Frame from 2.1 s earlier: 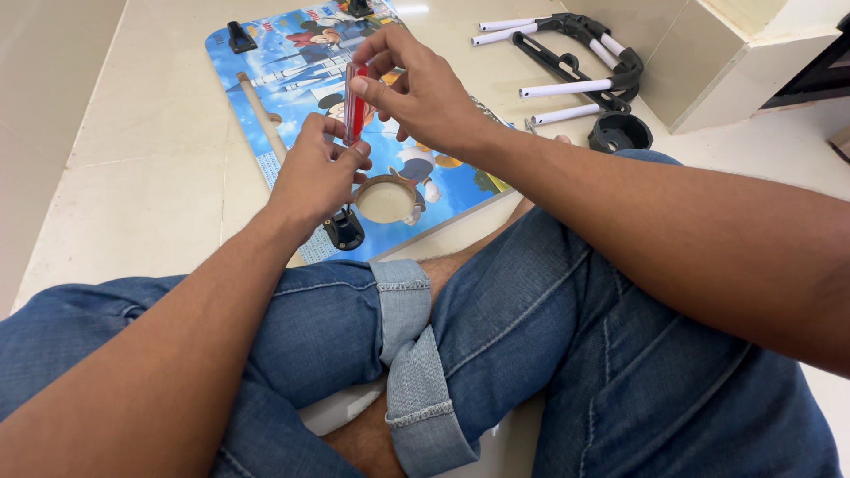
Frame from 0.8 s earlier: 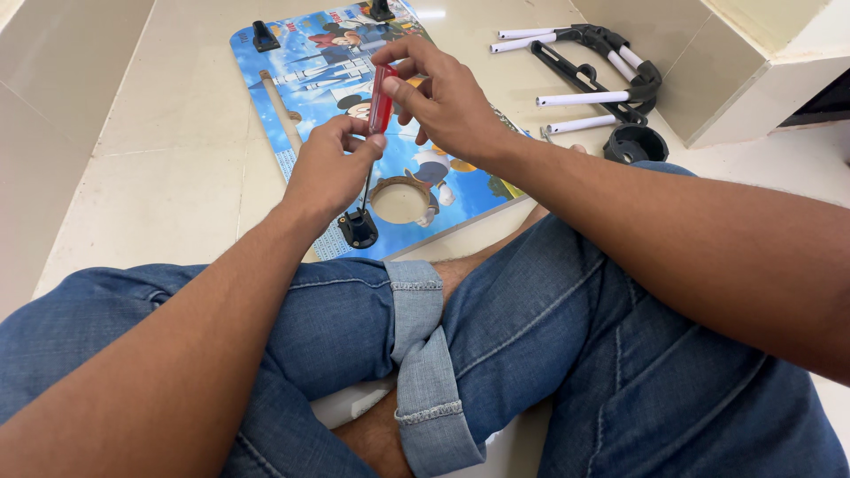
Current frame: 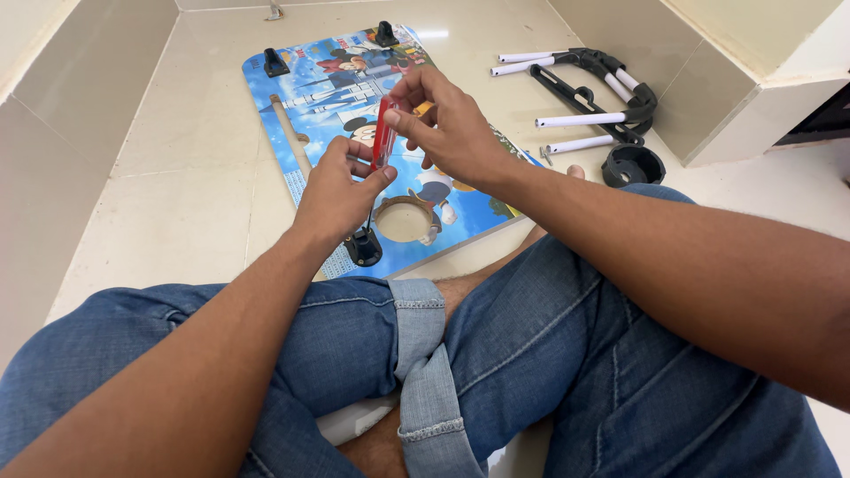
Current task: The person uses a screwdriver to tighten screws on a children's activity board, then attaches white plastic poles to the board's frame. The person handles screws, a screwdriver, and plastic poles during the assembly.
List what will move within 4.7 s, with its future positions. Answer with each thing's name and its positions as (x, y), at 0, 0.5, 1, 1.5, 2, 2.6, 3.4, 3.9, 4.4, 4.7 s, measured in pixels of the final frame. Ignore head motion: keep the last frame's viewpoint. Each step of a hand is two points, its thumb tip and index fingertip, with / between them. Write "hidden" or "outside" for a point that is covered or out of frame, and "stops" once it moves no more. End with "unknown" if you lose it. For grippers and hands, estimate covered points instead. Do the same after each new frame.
left hand: (390, 172)/(369, 157) (380, 168)/(377, 160) (391, 170)/(371, 157) (379, 163)/(377, 155) (376, 167)/(376, 156) (378, 170)/(386, 160) (393, 180)/(362, 166) (400, 183)/(357, 171) (398, 182)/(359, 170) (390, 179)/(381, 169)
right hand: (390, 117)/(395, 96) (403, 115)/(382, 78) (386, 116)/(399, 102) (396, 112)/(394, 95) (393, 114)/(387, 82) (392, 110)/(380, 93) (388, 121)/(363, 108) (389, 125)/(364, 122) (388, 133)/(363, 120) (388, 125)/(368, 108)

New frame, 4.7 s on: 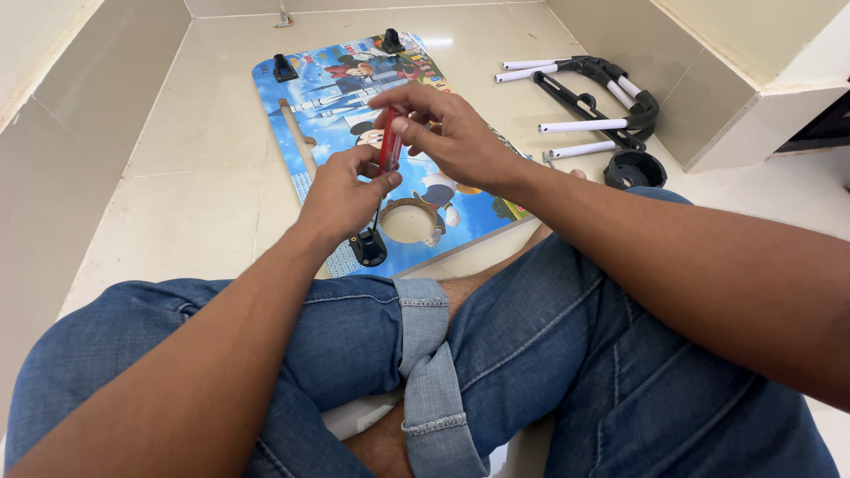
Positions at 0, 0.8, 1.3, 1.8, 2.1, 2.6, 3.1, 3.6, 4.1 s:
right hand: (397, 125)/(377, 109) (398, 115)/(386, 104) (391, 122)/(394, 113) (391, 127)/(394, 112) (402, 119)/(384, 98) (389, 130)/(393, 115) (390, 131)/(398, 114) (389, 131)/(379, 107) (381, 143)/(408, 130)

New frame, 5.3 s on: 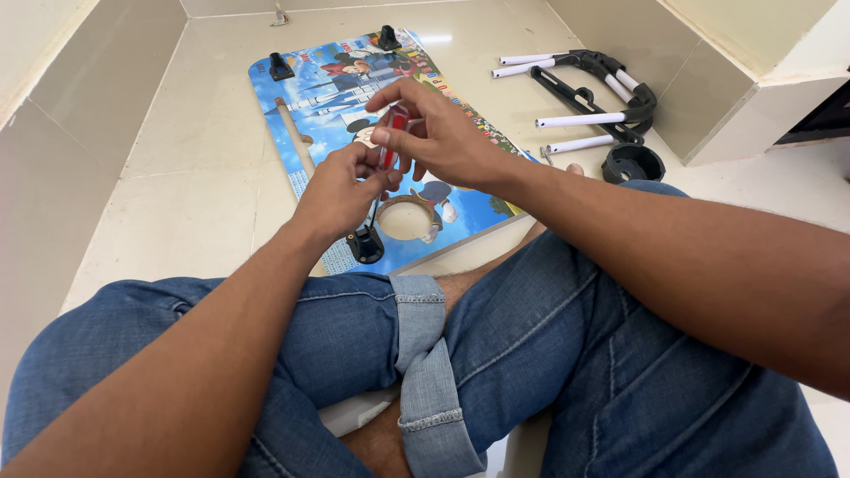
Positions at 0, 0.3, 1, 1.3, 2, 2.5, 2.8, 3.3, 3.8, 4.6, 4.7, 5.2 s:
red-handled screwdriver: (386, 165) (380, 160) (380, 164) (375, 158) (362, 158) (354, 159) (374, 160) (438, 226) (324, 126) (306, 150) stops
small metal screw: hidden hidden hidden hidden hidden hidden hidden hidden (422, 144) (392, 171) stops
left hand: (392, 172)/(389, 169) (392, 167)/(380, 151) (392, 170)/(386, 159) (384, 165)/(379, 158) (374, 166)/(367, 159) (367, 169)/(351, 156) (362, 182)/(362, 179) (390, 221)/(394, 227) (344, 154)/(353, 159) (353, 154)/(350, 162) (355, 152)/(350, 164) (359, 151)/(358, 164)
right hand: (380, 135)/(376, 112) (397, 120)/(373, 97) (388, 120)/(390, 92) (413, 128)/(417, 127) (559, 174)/(574, 173) (566, 186)/(575, 181) (542, 149)/(549, 151) (517, 128)/(521, 133) (431, 151)/(427, 149) (393, 179)/(393, 161) stops

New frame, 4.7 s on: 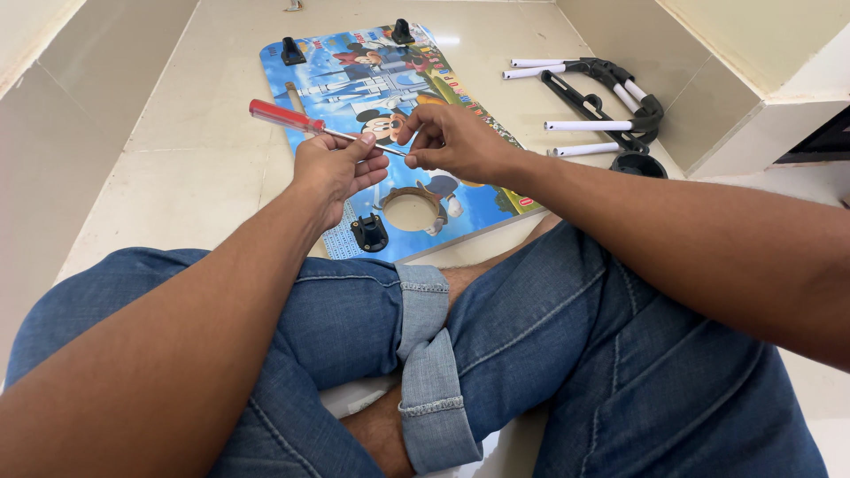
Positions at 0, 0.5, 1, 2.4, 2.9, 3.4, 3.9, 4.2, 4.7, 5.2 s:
red-handled screwdriver: (323, 129) (326, 126) (330, 124) (340, 140) (342, 112) (371, 115) (403, 130) (403, 141) (399, 150) (400, 156)
small metal screw: (405, 157) (408, 158) (410, 159) (406, 188) (397, 190) (400, 202) (397, 220) (396, 221) (392, 226) (392, 229)
left hand: (370, 134)/(364, 146) (375, 133)/(372, 147) (378, 129)/(379, 144) (376, 159)/(369, 153) (376, 149)/(367, 132) (391, 157)/(385, 137) (404, 178)/(405, 159) (403, 184)/(401, 167) (399, 194)/(395, 182) (367, 242)/(364, 212)
right hand: (406, 164)/(405, 144) (404, 165)/(403, 145) (402, 171)/(402, 150) (409, 173)/(416, 202) (419, 163)/(423, 177) (415, 152)/(413, 147) (410, 104)/(404, 96) (408, 106)/(400, 104) (404, 119)/(396, 113) (399, 127)/(402, 125)

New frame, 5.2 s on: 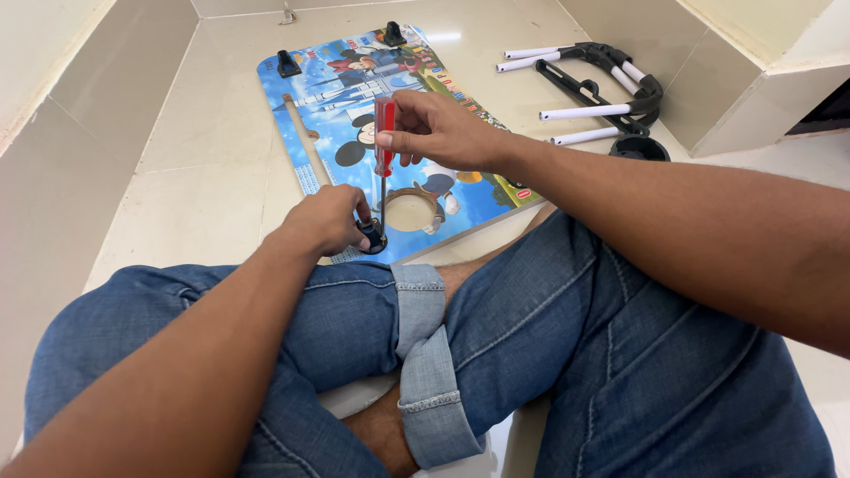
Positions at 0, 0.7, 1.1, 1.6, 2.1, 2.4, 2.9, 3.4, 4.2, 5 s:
red-handled screwdriver: (384, 166) (391, 158) (395, 152) (396, 155) (393, 154) (394, 158) (393, 157) (387, 156) (400, 163) (397, 162)
left hand: (363, 252)/(359, 222) (407, 177)/(382, 152) (400, 161)/(402, 145) (408, 163)/(388, 154) (400, 158)/(399, 142) (403, 165)/(386, 156) (405, 162)/(397, 148) (390, 160)/(387, 149) (408, 179)/(399, 168) (396, 175)/(398, 173)
right hand: (379, 138)/(384, 135) (383, 142)/(401, 132) (398, 98)/(390, 96) (389, 103)/(412, 102) (390, 100)/(390, 96) (387, 106)/(402, 100) (388, 106)/(397, 97) (390, 115)/(383, 101) (381, 130)/(402, 107) (390, 117)/(384, 104)

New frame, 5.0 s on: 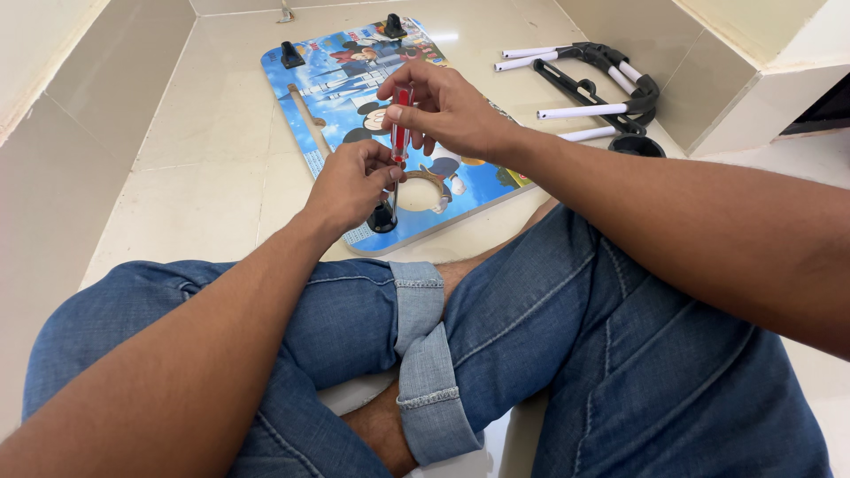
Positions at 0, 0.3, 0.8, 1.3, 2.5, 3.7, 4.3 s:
left hand: (397, 169)/(399, 168) (397, 170)/(397, 166) (405, 180)/(390, 173) (406, 182)/(384, 176) (410, 162)/(388, 153) (396, 152)/(402, 141) (409, 162)/(390, 152)
right hand: (393, 111)/(386, 97) (392, 111)/(387, 97) (388, 121)/(363, 79) (384, 126)/(359, 95) (390, 119)/(394, 108) (395, 115)/(380, 96) (388, 123)/(402, 112)

